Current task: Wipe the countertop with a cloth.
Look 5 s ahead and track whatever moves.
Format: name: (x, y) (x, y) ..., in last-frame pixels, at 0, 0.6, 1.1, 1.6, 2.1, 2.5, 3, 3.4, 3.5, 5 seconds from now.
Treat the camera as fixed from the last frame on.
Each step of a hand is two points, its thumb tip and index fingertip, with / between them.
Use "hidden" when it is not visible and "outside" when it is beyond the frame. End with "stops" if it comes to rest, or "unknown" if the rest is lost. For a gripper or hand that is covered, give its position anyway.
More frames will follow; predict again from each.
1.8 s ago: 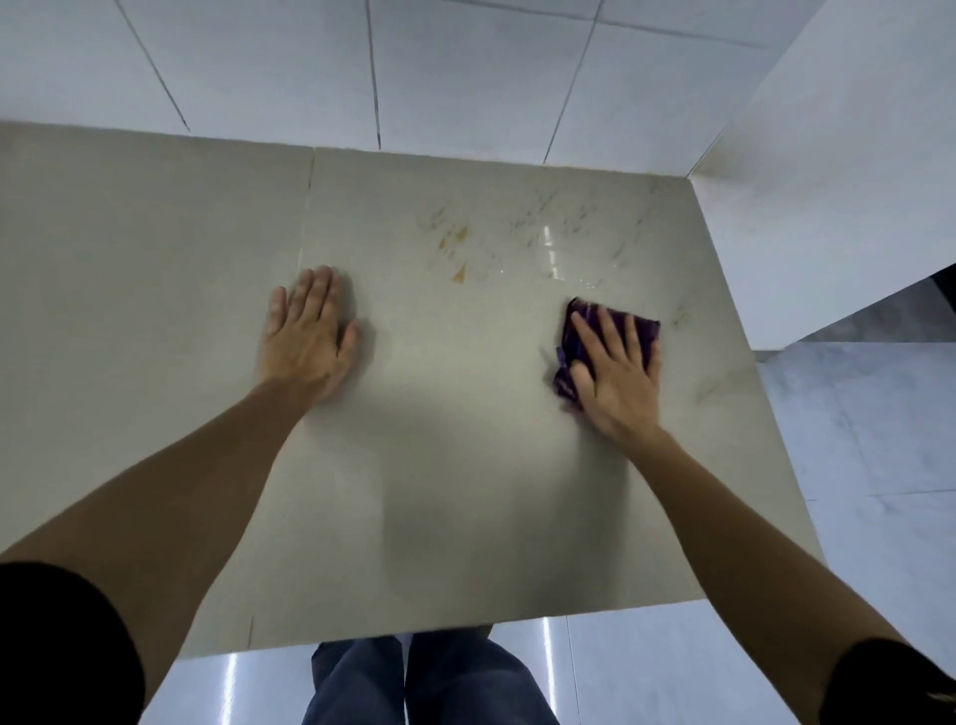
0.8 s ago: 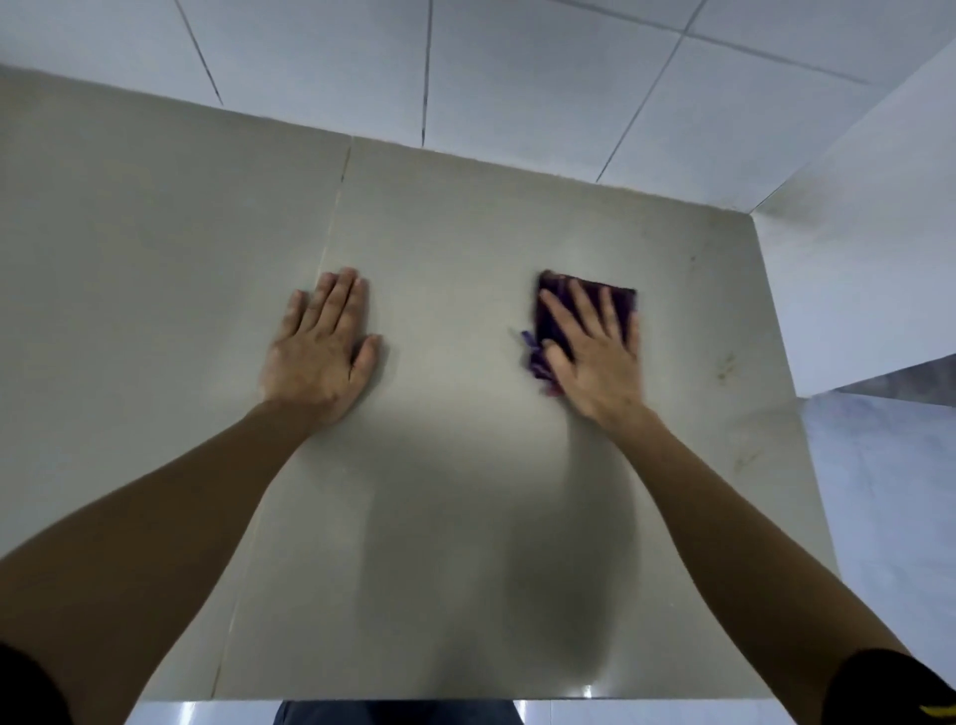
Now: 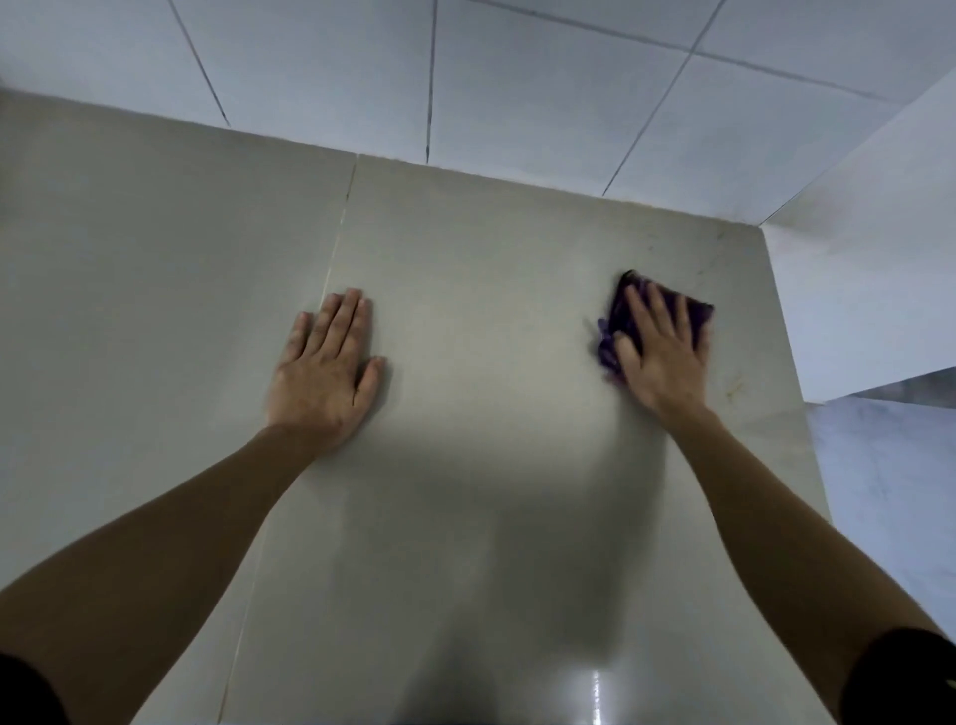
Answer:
dark purple cloth: (657, 324) (607, 233) (418, 228) (633, 336) (470, 457) (653, 416) (389, 489) (561, 566) (602, 533) (771, 323)
left hand: (376, 355)/(359, 299) (375, 354)/(357, 298) (375, 354)/(356, 296) (371, 356)/(355, 299) (366, 364)/(354, 308) (304, 482)/(291, 413) (292, 492)/(289, 421) (292, 492)/(290, 420) (298, 491)/(293, 420) (621, 353)/(599, 301)
right hand: (619, 336)/(634, 293) (563, 217)/(596, 196) (385, 259)/(380, 214) (588, 341)/(615, 306) (435, 489)/(443, 422) (593, 406)/(617, 362) (347, 520)/(343, 442) (538, 611)/(520, 528) (558, 541)/(562, 467) (725, 334)/(721, 290)

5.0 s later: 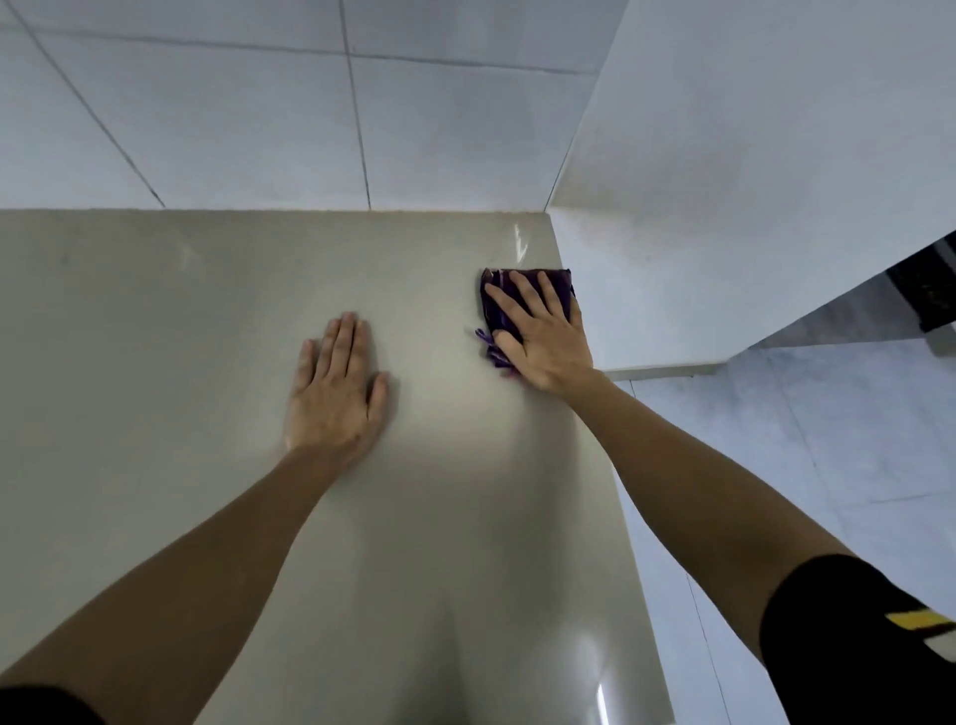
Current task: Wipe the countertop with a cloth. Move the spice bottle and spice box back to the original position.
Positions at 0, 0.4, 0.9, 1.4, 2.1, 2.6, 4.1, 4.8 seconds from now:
dark purple cloth: (527, 314) (520, 242) (515, 271) (504, 452) (534, 655) (528, 657) hidden hidden
left hand: (377, 373)/(354, 322) (378, 372)/(355, 319) (376, 372)/(353, 321) (369, 437)/(347, 378) (364, 609)/(336, 532) (125, 620)/(124, 542) outside outside
right hand: (500, 330)/(495, 286) (493, 253)/(495, 218) (489, 289)/(489, 248) (469, 473)/(463, 409) (486, 669)/(478, 584) (311, 584)/(319, 553) outside outside

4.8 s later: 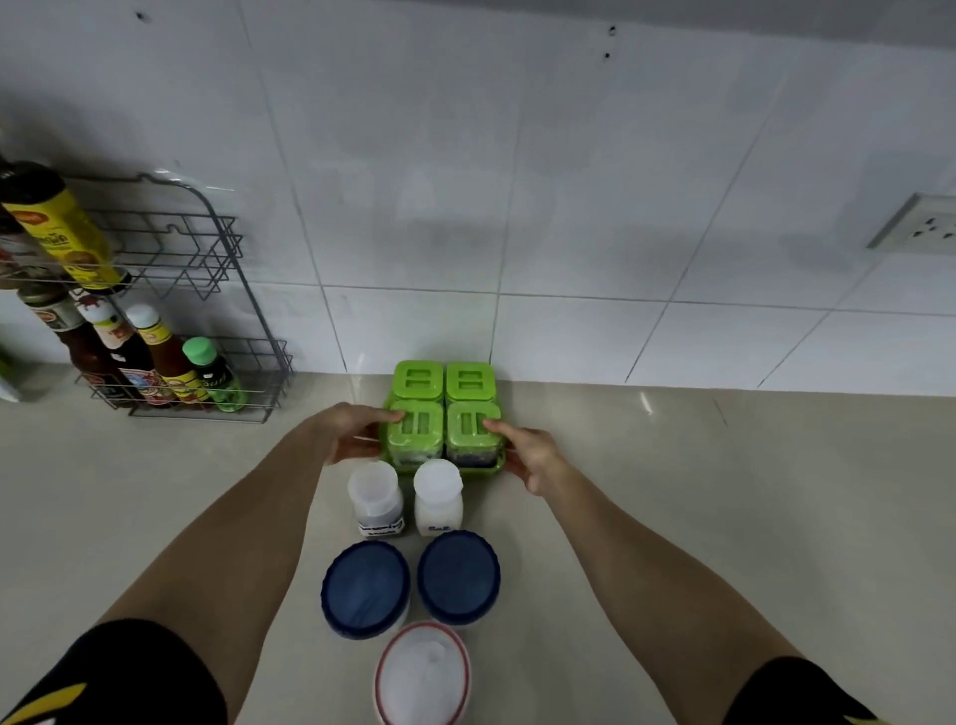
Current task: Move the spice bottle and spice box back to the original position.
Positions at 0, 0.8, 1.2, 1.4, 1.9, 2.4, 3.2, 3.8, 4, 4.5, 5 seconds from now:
green spice box set on tray: (444, 414) (545, 399) stops
dark seasoning bottle with white cap: (376, 499) (376, 499) (376, 499) (376, 499) (378, 498) (472, 497) (620, 379) (612, 373) stops
white salt bottle: (438, 498) (438, 498) (438, 498) (438, 498) (438, 494) (526, 489) (660, 379) (640, 376) (639, 374) (645, 380) (648, 373)
left hand: (409, 419)/(399, 426) (510, 407)/(501, 412) (510, 403)/(494, 411) (495, 401)/(474, 396) (376, 520)/(382, 458) (477, 508)/(483, 456) (627, 376)/(629, 343) (620, 371)/(620, 334) (618, 366)/(621, 336) (598, 380)/(597, 358) (383, 575)/(395, 519)
right hand: (478, 424)/(486, 434) (578, 409)/(586, 418) (577, 405)/(591, 417) (571, 393)/(594, 373) (421, 517)/(424, 455) (534, 496)/(520, 445) (683, 372)/(669, 338) (663, 370)/(655, 342) (661, 369)/(654, 342) (657, 372)/(651, 355) (499, 592)/(485, 511)

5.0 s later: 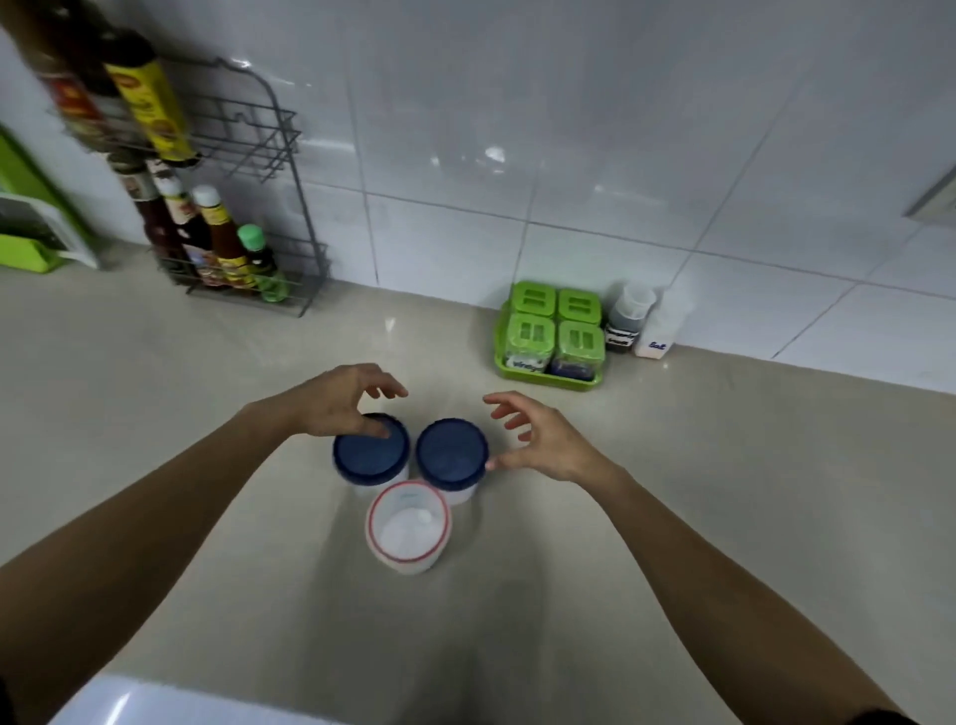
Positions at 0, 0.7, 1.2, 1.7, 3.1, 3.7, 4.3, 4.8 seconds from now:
jar with blue lid: (372, 456) (387, 447) (557, 413) (700, 383) (708, 342) stops
jar with blue lid: (453, 459) (466, 454) (634, 442) (757, 399) (759, 353) stops
left hand: (388, 437)/(404, 397) (376, 484)/(405, 404) (565, 442)/(566, 367) (727, 399)/(684, 351) (712, 365)/(682, 349) (708, 379)/(680, 365) (449, 417)/(441, 396) (392, 464)/(379, 422)
right hand: (486, 469)/(484, 404) (466, 494)/(467, 419) (642, 478)/(645, 408) (755, 413)/(784, 374) (751, 375)/(779, 359) (756, 394)/(773, 383) (524, 516)/(533, 465) (387, 583)/(421, 497)

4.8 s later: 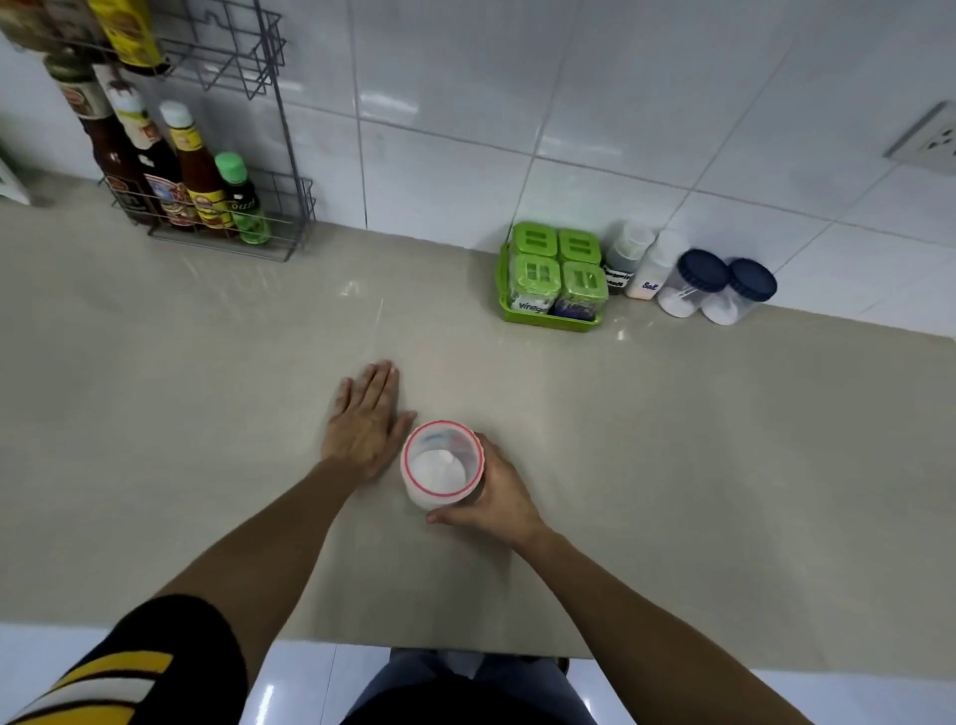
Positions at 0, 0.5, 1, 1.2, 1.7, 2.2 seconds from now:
clear jar with red-rimmed lid: (442, 465) (466, 451) (640, 406) (720, 390) (784, 338) (770, 305)
left hand: (409, 409)/(389, 368) (419, 409)/(399, 365) (577, 383)/(561, 342) (650, 374)/(629, 336) (679, 351)/(655, 322) (679, 351)/(655, 321)
right hand: (426, 518)/(449, 437) (444, 488)/(481, 423) (623, 437)/(668, 400) (708, 414)/(754, 385) (770, 350)/(811, 339) (760, 320)/(795, 311)

